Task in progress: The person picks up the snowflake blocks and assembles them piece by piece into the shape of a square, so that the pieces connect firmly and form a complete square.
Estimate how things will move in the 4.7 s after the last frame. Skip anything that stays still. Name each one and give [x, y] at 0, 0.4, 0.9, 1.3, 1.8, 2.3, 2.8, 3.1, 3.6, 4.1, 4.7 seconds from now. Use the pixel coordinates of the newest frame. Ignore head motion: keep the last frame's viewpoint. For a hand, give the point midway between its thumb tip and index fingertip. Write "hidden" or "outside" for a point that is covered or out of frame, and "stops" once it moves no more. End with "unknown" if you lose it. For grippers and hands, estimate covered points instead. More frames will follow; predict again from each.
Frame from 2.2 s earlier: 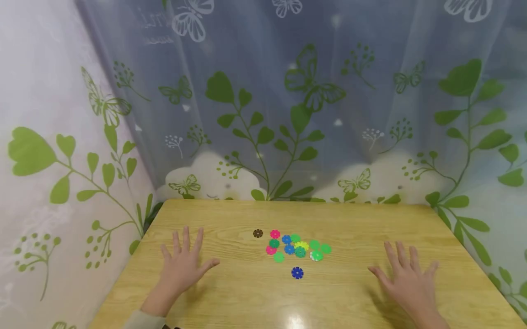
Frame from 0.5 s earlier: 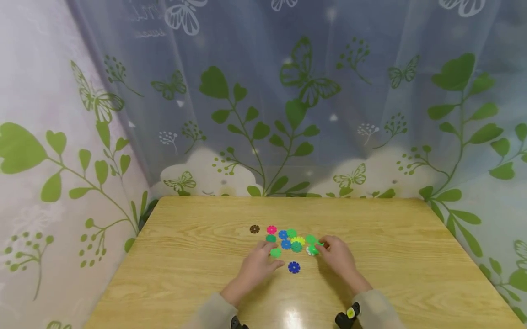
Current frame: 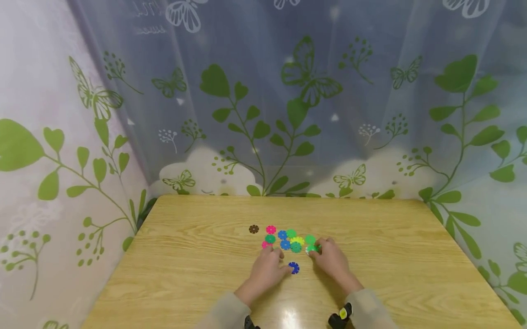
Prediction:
dark blue snowflake block: [294, 268] [294, 268] [292, 265] [291, 263] [286, 249] [285, 243] [287, 245] [286, 248] [287, 250] [287, 248] [281, 245]
light green snowflake block: [311, 249] [311, 249] [312, 250] [311, 252] [308, 247] [300, 244] [298, 245] [297, 246] [294, 246] [295, 245] [287, 243]
left hand: [288, 259] [291, 262] [290, 261] [290, 257] [284, 245] [283, 237] [285, 239] [284, 241] [285, 243] [286, 240] [281, 238]
right hand: [309, 246] [309, 245] [311, 246] [312, 248] [308, 245] [300, 240] [299, 240] [298, 241] [295, 245] [296, 243] [302, 241]

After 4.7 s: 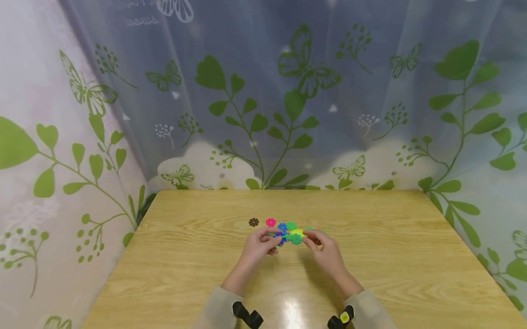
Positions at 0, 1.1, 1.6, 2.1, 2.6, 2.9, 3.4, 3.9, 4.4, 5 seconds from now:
dark blue snowflake block: [280, 239] [275, 240] [275, 241] [275, 241] [277, 241] [277, 241] [278, 243] [280, 246] [279, 249] [273, 248]
light green snowflake block: [287, 237] [283, 238] [282, 238] [283, 239] [286, 240] [286, 238] [288, 241] [288, 244] [287, 247] [283, 248]
white snowflake block: [310, 242] [310, 242] [310, 242] [309, 239] [303, 237] [299, 238] [298, 240] [296, 245] [294, 247] [292, 248]
left hand: [281, 232] [276, 233] [276, 234] [276, 233] [279, 234] [278, 233] [280, 235] [280, 236] [280, 239] [288, 242]
right hand: [301, 234] [310, 238] [308, 238] [306, 232] [302, 230] [300, 231] [299, 234] [296, 237] [294, 239] [292, 240]

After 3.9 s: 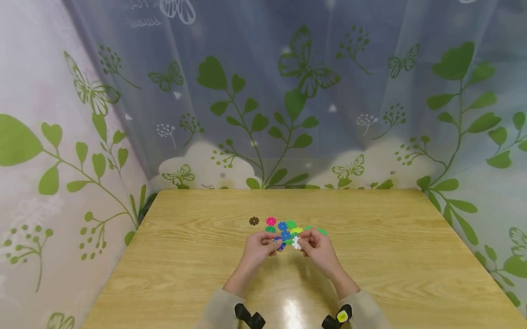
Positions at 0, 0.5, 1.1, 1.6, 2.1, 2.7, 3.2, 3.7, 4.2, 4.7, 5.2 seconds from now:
dark blue snowflake block: [280, 244] [279, 247] [273, 246] [274, 247] [270, 245] stops
light green snowflake block: [288, 242] [287, 245] [283, 246] [280, 246] [276, 244] [275, 245] [276, 245] stops
white snowflake block: [296, 243] [295, 245] [292, 246] [289, 247] [286, 245] [284, 245] [285, 244] stops
light green snowflake block: [323, 233] [323, 233] [323, 233] [323, 233] [323, 233] [323, 233] [323, 233] [321, 231] [316, 232] [304, 231] [296, 235]
left hand: [281, 235] [281, 237] [289, 240] [292, 241] [288, 241] [286, 241] [287, 239] [285, 238] [285, 235] [284, 234] [288, 236]
right hand: [296, 235] [294, 237] [292, 238] [289, 238] [302, 235] [320, 225] [319, 224] [317, 228] [313, 228] [301, 229] [294, 233]

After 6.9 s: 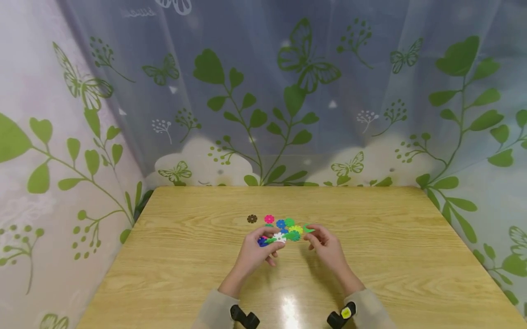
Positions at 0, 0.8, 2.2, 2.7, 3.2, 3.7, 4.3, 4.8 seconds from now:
light green snowflake block: [309, 229] [309, 229] [308, 228] [310, 227] [312, 227] [307, 226] [297, 229] [294, 234]

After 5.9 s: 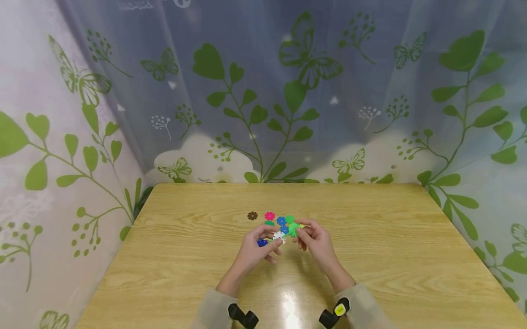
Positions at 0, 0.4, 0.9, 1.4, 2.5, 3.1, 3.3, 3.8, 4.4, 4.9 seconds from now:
dark blue snowflake block: [263, 242] [270, 258] [268, 273] [282, 290] [279, 280] [277, 276] [277, 275] [276, 276] [276, 275] [280, 279]
light green snowflake block: [270, 240] [276, 250] [273, 264] [283, 279] [279, 269] [276, 265] [276, 265] [276, 266] [277, 264] [279, 267]
white snowflake block: [278, 237] [283, 243] [280, 256] [283, 268] [277, 259] stops
light green snowflake block: [286, 235] hidden hidden hidden [276, 249] hidden hidden hidden hidden hidden
light green snowflake block: [293, 229] [294, 230] [289, 238] [282, 246] [275, 238] stops
dark green snowflake block: [295, 233] [295, 233] [295, 233] [295, 233] [295, 233] [294, 231] [295, 232] [292, 233] [288, 234] [284, 236]
left hand: [280, 231] [280, 230] [285, 234] [287, 242] [279, 233] stops
right hand: [294, 222] [295, 221] [289, 229] [283, 231] [296, 227] [294, 229] [294, 230] [293, 230] [289, 230] [285, 233]

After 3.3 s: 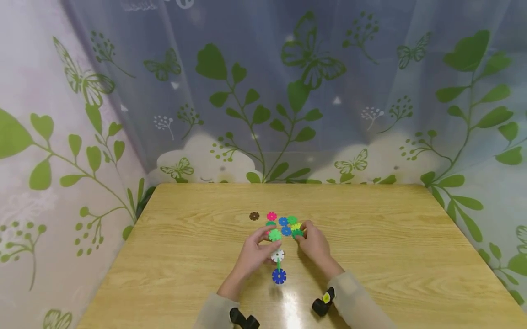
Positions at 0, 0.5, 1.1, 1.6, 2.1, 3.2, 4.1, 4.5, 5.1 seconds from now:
dark blue snowflake block: [279, 276] [278, 276] [278, 276] [282, 279] [284, 283] [290, 280] [289, 283] [285, 278] [279, 282]
light green snowflake block: hidden hidden hidden hidden hidden [282, 248] [281, 248] [278, 244] [271, 248]
dark green snowflake block: [297, 233] [294, 233] [289, 235] [286, 237] [283, 239] [286, 237] [285, 238] [284, 234] [276, 237]
right hand: [296, 230] [295, 231] [291, 231] [287, 233] [285, 235] [288, 234] [285, 234] [286, 232] [298, 227]

